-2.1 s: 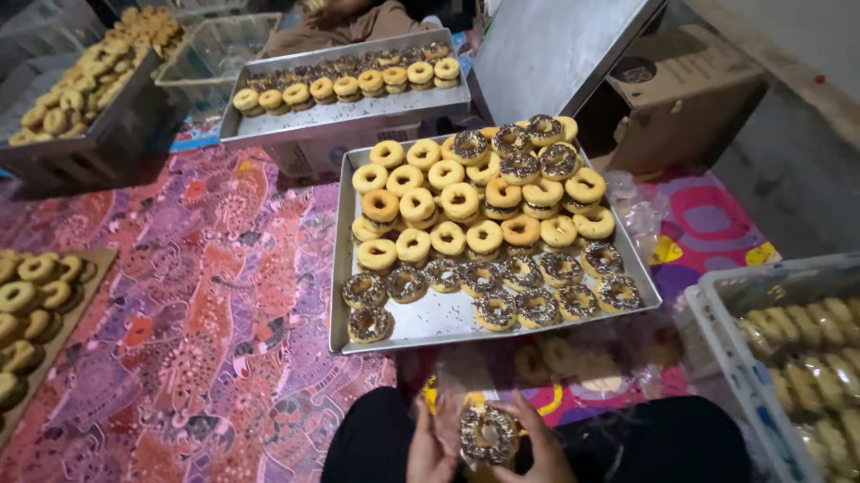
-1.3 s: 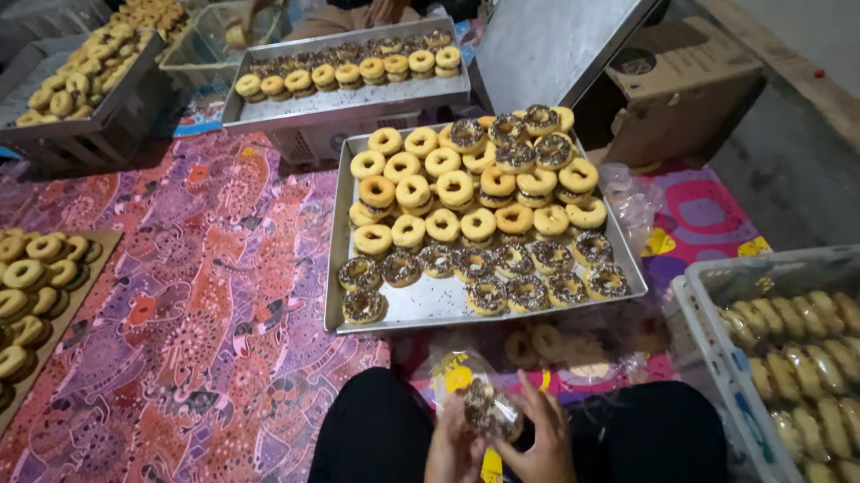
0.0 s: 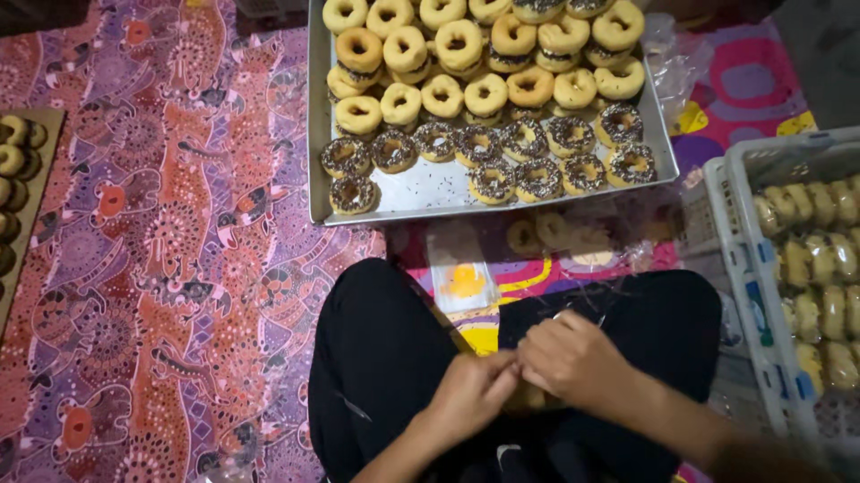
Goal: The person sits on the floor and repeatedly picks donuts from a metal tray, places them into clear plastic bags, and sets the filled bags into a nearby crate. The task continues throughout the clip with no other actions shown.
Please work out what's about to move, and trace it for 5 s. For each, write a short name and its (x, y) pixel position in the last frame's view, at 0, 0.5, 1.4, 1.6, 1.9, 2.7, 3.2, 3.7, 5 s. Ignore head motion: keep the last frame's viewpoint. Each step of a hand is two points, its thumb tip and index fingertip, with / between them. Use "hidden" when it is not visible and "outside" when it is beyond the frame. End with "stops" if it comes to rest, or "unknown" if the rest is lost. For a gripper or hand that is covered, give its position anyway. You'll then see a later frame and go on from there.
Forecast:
chocolate sprinkle donut: (527, 393) (497, 398) (551, 252) (554, 258) (543, 258) outside outside outside hidden
clear plastic bag with yellow logo: (527, 386) (497, 393) (551, 252) (554, 258) (543, 258) outside outside outside hidden
pair of bagged donuts: (539, 233) (539, 233) (569, 234) (566, 238) (559, 236) outside hidden hidden hidden
left hand: (509, 365)/(522, 364) (474, 325)/(491, 323) (554, 241)/(548, 235) (549, 247)/(541, 242) (537, 246)/(534, 246) (547, 375)/(547, 365) (533, 432)/(537, 417) (516, 453)/(521, 434) (448, 291)/(437, 258)
right hand: (533, 353)/(543, 347) (483, 367)/(478, 346) (576, 239)/(593, 231) (578, 238)/(578, 240) (565, 238)/(559, 241) outside outside (541, 397)/(551, 364) (441, 262)/(445, 254)

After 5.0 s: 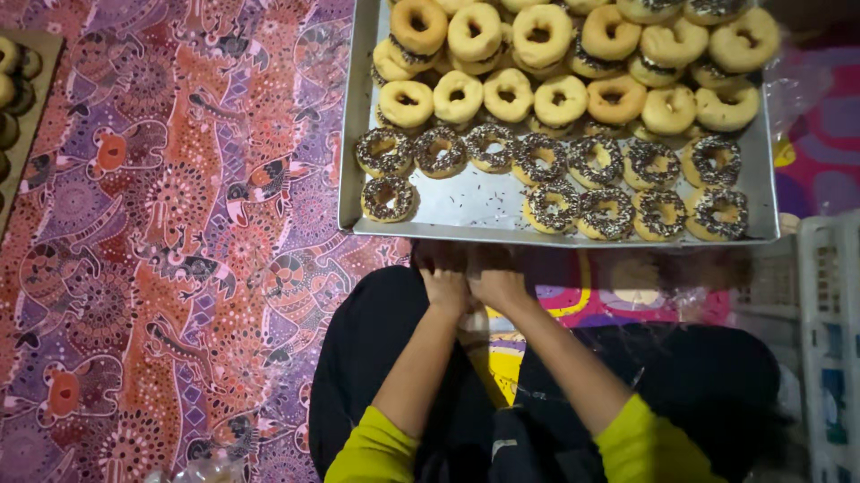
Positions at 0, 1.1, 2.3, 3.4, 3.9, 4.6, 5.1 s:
clear plastic bag with yellow logo: hidden (488, 275) (482, 285) (492, 289) (498, 290) (506, 292) (505, 293)
left hand: (470, 291)/(464, 253) (453, 280)/(450, 278) (461, 282)/(459, 278) (467, 285)/(463, 281) (493, 298)/(495, 285) (480, 270)/(484, 263) (477, 276)/(479, 269)
right hand: (472, 268)/(476, 258) (501, 272)/(524, 283) (489, 296)/(496, 281) (523, 283)/(525, 281) (509, 296)/(508, 282) (523, 295)/(532, 282) (522, 296)/(531, 282)

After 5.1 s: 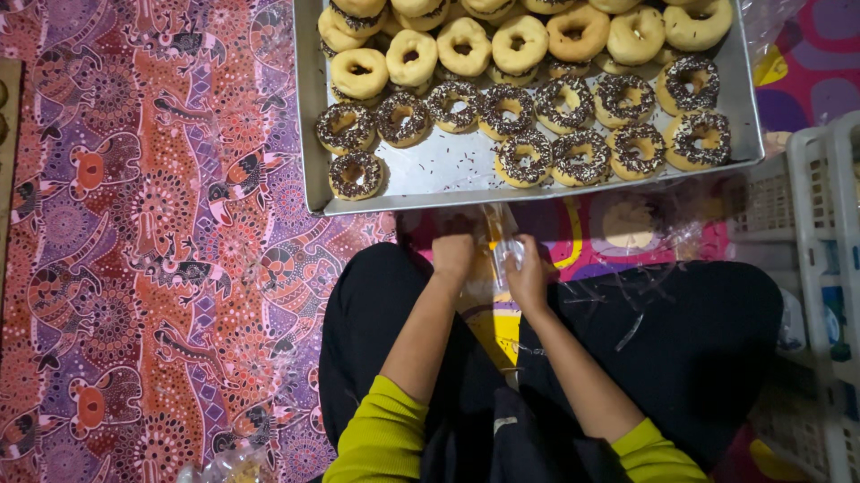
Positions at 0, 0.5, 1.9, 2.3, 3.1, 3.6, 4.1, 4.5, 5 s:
chocolate sprinkle donut: (521, 158) (521, 158) (521, 158) (521, 158) (521, 158) (540, 188) (537, 290) (554, 311) (555, 422)
clear plastic bag with yellow logo: (494, 255) (507, 270) (490, 260) (484, 260) (462, 249) (467, 249) (511, 275) (564, 313) (567, 417)
left hand: (466, 242)/(466, 235) (500, 262)/(509, 225) (480, 259)/(444, 235) (476, 255)/(462, 238) (425, 215)/(441, 215) (428, 226)/(455, 214) (518, 284)/(507, 259) (556, 326)/(495, 265) (554, 403)/(565, 397)
right hand: (510, 255)/(517, 240) (533, 269)/(528, 252) (505, 243)/(526, 230) (479, 239)/(483, 232) (533, 184)/(544, 138) (542, 229)/(576, 138) (559, 327)/(633, 276) (588, 326)/(586, 313) (597, 347)/(597, 326)

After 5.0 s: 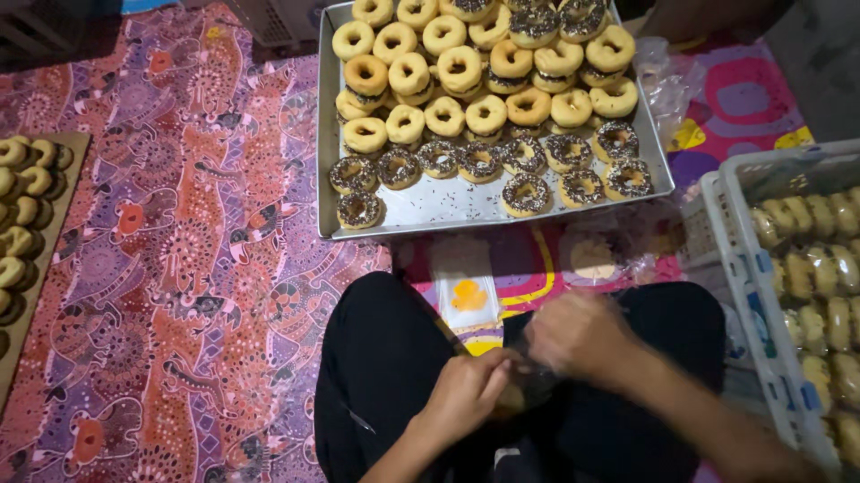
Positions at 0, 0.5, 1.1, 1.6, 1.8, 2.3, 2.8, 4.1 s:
chocolate sprinkle donut: (511, 393) (485, 383) (392, 333) (486, 265) (517, 244) stops
clear plastic bag with yellow logo: (519, 384) (484, 377) (392, 331) (487, 264) (517, 244) stops
chocolate sprinkle donut: (525, 195) (525, 195) (525, 195) (525, 195) (525, 195) (525, 195) (519, 178) (503, 319)
clear plastic bag with yellow logo: hidden hidden hidden (469, 287) (462, 299) (447, 270) (429, 252) (504, 309)
left hand: (505, 365)/(516, 365) (446, 341)/(469, 323) (375, 350)/(369, 333) (453, 282)/(436, 259) (452, 283)/(437, 252) (416, 261)/(439, 261) (400, 259)/(425, 248) (478, 286)/(493, 278)
right hand: (542, 325)/(540, 308) (473, 373)/(469, 357) (416, 330)/(418, 323) (485, 254)/(496, 258) (442, 270)/(442, 261) (449, 333)/(440, 284) (505, 202)/(528, 129) (514, 286)/(507, 270)

